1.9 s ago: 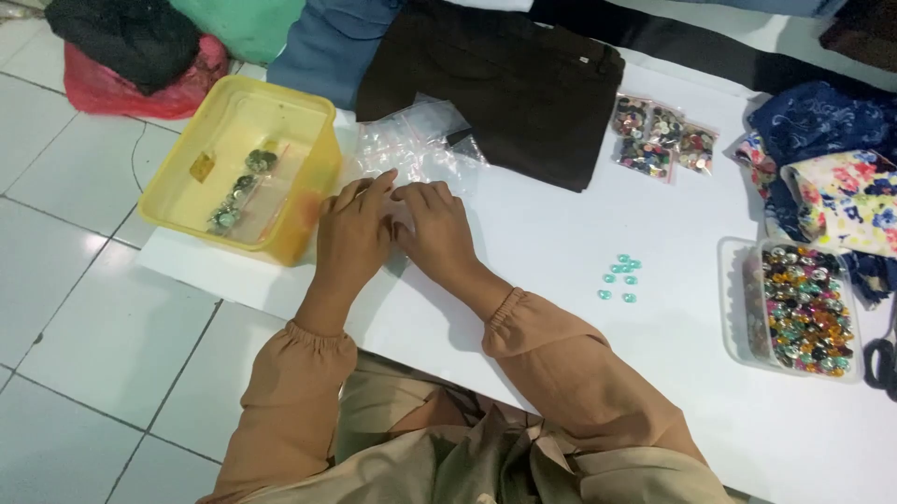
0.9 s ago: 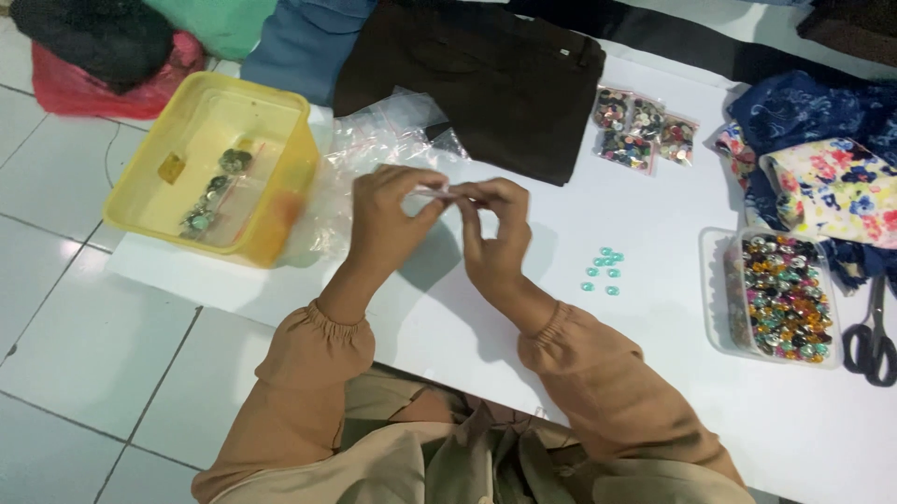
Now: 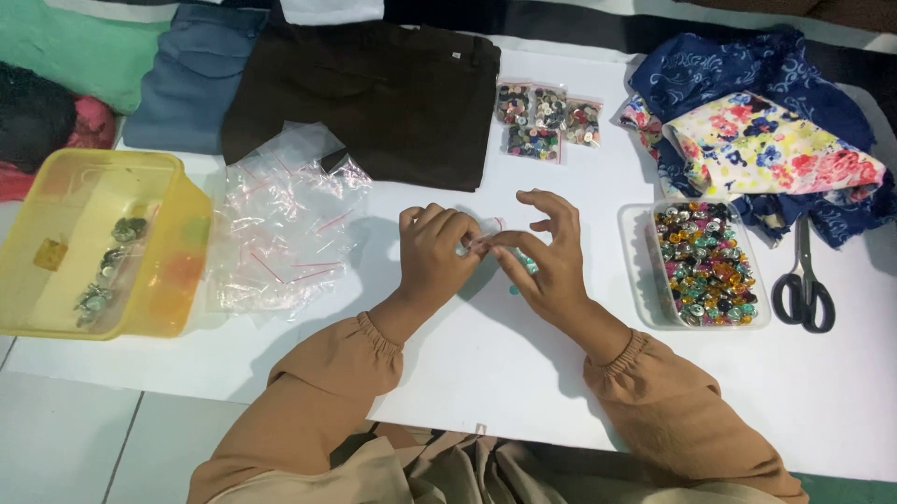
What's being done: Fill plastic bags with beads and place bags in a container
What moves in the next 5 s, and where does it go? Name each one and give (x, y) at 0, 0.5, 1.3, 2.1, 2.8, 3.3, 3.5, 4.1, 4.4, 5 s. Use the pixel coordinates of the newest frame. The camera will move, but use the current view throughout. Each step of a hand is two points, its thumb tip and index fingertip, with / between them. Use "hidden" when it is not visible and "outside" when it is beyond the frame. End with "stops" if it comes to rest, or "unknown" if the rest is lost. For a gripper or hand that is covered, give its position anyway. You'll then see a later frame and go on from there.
small clear zip bag: (482, 237) (495, 251) (474, 240) (479, 245) (487, 251) (485, 249) (484, 249) (492, 259) (492, 260) (485, 254)
turquoise bead: (513, 290) (513, 290) (513, 290) (519, 267) hidden hidden hidden hidden hidden hidden
turquoise bead: (517, 272) (517, 272) (517, 272) (517, 272) (517, 272) (517, 272) (518, 272) (526, 248) (519, 253) hidden
left hand: (484, 230)/(476, 243) (509, 269)/(500, 232) (493, 242)/(483, 215) (502, 252)/(491, 223) (513, 264)/(503, 230) (508, 258)/(499, 228) (509, 259)/(500, 227) (516, 273)/(509, 240) (517, 277)/(511, 241) (512, 265)/(503, 231)
right hand: (497, 246)/(496, 243) (514, 249)/(511, 239) (537, 279)/(535, 271) (517, 273)/(517, 256) (534, 252)/(539, 245) (533, 280)/(530, 267) (525, 282)/(521, 271) (532, 251)/(526, 238) (524, 256)/(513, 239) (535, 261)/(530, 252)

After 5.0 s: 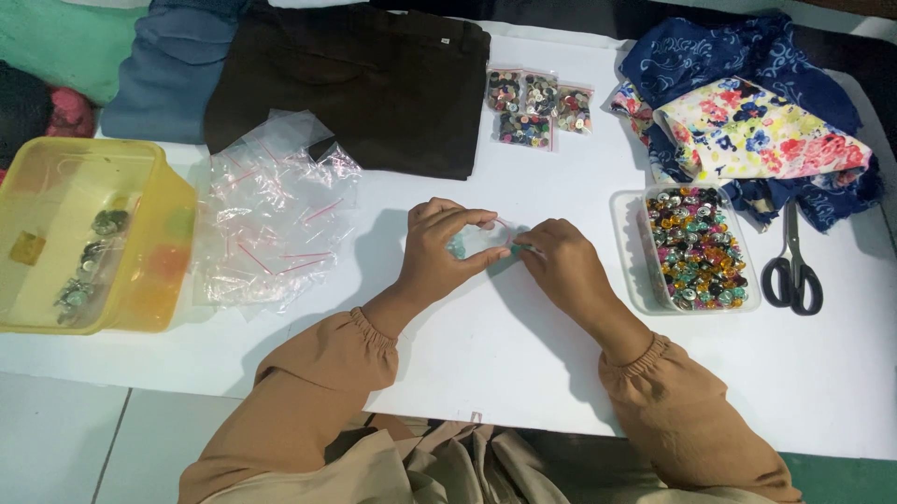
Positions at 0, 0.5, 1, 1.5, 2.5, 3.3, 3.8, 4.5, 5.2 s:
small clear zip bag: (476, 241) (477, 241) (480, 243) (485, 249) (482, 242) (481, 244) (437, 238) (54, 216) (165, 235)
turquoise bead: (517, 249) (518, 249) (532, 230) (511, 242) hidden hidden hidden hidden hidden
left hand: (503, 252)/(494, 217) (505, 252)/(495, 218) (507, 255)/(499, 222) (508, 261)/(505, 228) (507, 255)/(499, 222) (500, 255)/(502, 224) (466, 258)/(439, 203) outside (110, 250)/(119, 237)
right hand: (527, 249)/(521, 239) (526, 251)/(521, 240) (525, 238)/(534, 223) (513, 248)/(511, 230) (527, 244)/(525, 230) (505, 246)/(508, 230) (466, 240)/(469, 233) (91, 215)/(47, 144) (166, 206)/(169, 218)

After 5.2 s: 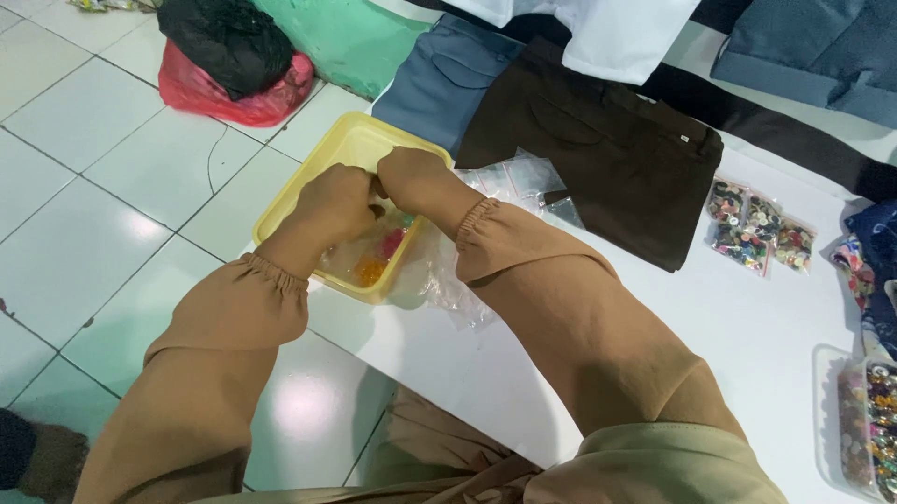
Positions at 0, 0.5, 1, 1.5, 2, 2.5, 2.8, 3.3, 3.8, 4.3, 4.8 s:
dark round bead: hidden hidden hidden hidden hidden hidden outside (887, 410) (892, 415) (896, 403) (711, 330)
dark round bead: hidden hidden hidden hidden hidden hidden hidden hidden hidden outside (730, 342)
left hand: (366, 212)/(369, 203) (413, 168)/(420, 145) (719, 345)/(738, 335) (894, 436)/outside outside outside outside (874, 410)/(893, 406) (883, 413)/outside (881, 405)/outside (703, 327)/(713, 326)
right hand: (397, 187)/(393, 197) (469, 161)/(468, 160) (780, 361)/(775, 344) outside outside outside outside outside outside outside (739, 352)/(738, 341)

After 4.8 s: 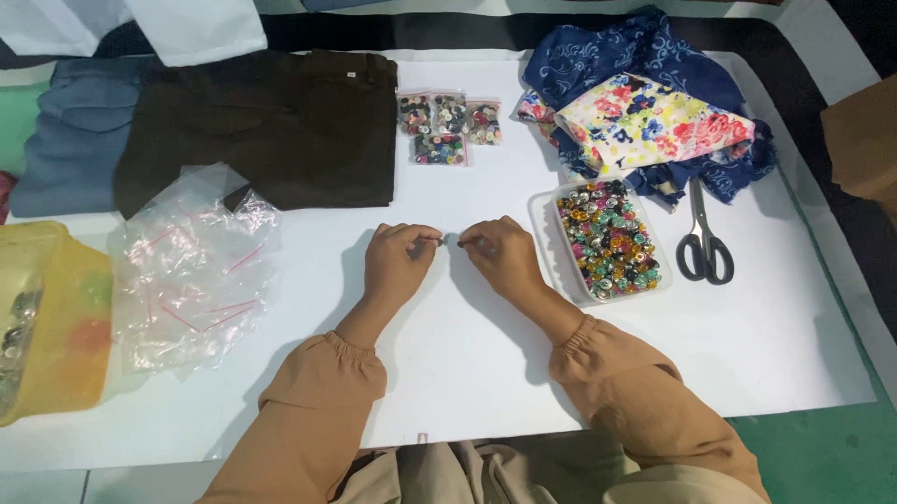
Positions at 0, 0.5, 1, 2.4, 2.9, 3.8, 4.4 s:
dark round bead: hidden hidden hidden (596, 243) (602, 229) (436, 249) (439, 254)
dark round bead: hidden hidden hidden (608, 249) (620, 225) (454, 245) hidden
left hand: (432, 244)/(438, 239) (429, 239)/(432, 223) (539, 259)/(548, 248) (587, 244)/(588, 238) (599, 231)/(601, 226) (428, 255)/(433, 249) (457, 245)/(464, 230)
right hand: (471, 247)/(463, 239) (459, 239)/(453, 233) (618, 230)/(616, 215) (612, 250)/(612, 240) (617, 228)/(622, 221) (461, 243)/(461, 245) (482, 249)/(476, 237)

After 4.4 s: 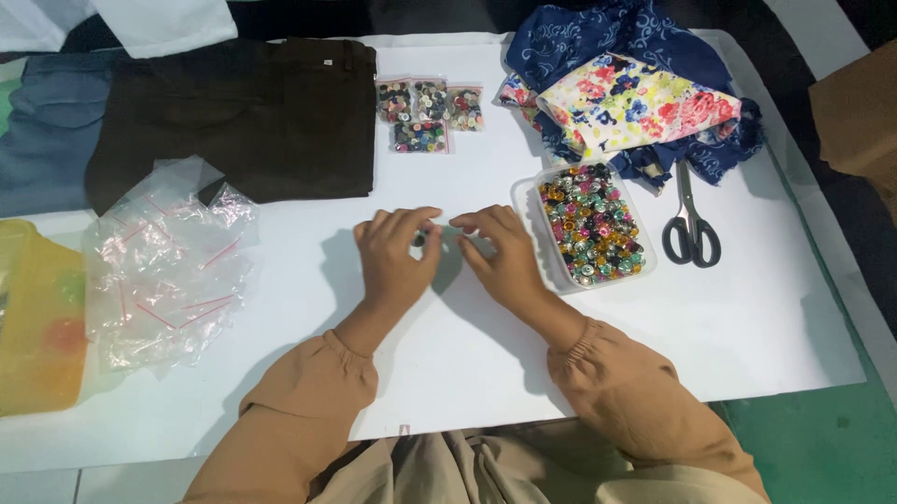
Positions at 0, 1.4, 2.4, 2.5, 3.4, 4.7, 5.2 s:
dark round bead: hidden hidden (583, 228) (582, 227) (573, 228) (422, 249) (419, 249)
dark round bead: hidden hidden hidden hidden (594, 201) (440, 242) (440, 242)
left hand: (434, 232)/(441, 216) (576, 253)/(578, 241) (578, 231)/(582, 225) (577, 232)/(580, 224) (569, 231)/(575, 224) (428, 254)/(425, 240) (576, 267)/(582, 252)
right hand: (461, 235)/(453, 222) (601, 251)/(598, 238) (624, 216)/(621, 204) (622, 216)/(616, 200) (599, 203)/(594, 193) (471, 241)/(465, 234) (663, 244)/(654, 235)

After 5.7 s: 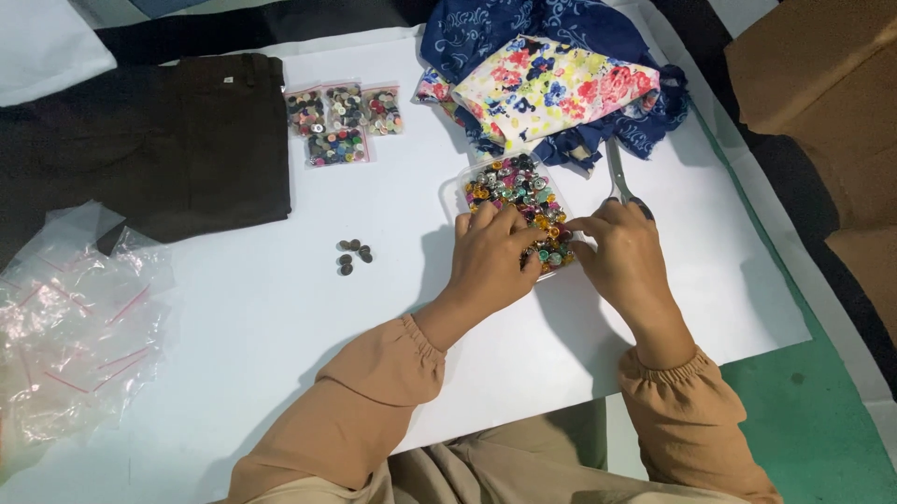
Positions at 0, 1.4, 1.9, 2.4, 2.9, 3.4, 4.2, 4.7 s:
dark round bead: hidden hidden (524, 242) (462, 260) (335, 283) (343, 279) (335, 283) (335, 283)
dark round bead: hidden hidden (555, 240) (530, 216) (368, 260) (364, 265) stops
left hand: (531, 257)/(538, 240) (523, 240)/(521, 239) (520, 244)/(518, 242) (456, 259)/(453, 260) (330, 284)/(325, 285) (335, 279)/(330, 275) (51, 351)/(18, 330) (69, 328)/(67, 318)
right hand: (580, 242)/(571, 227) (573, 244)/(564, 235) (574, 245)/(567, 236) (532, 221)/(532, 212) (377, 258)/(376, 254) (370, 254)/(375, 251) (130, 328)/(105, 324) (131, 302)/(88, 281)

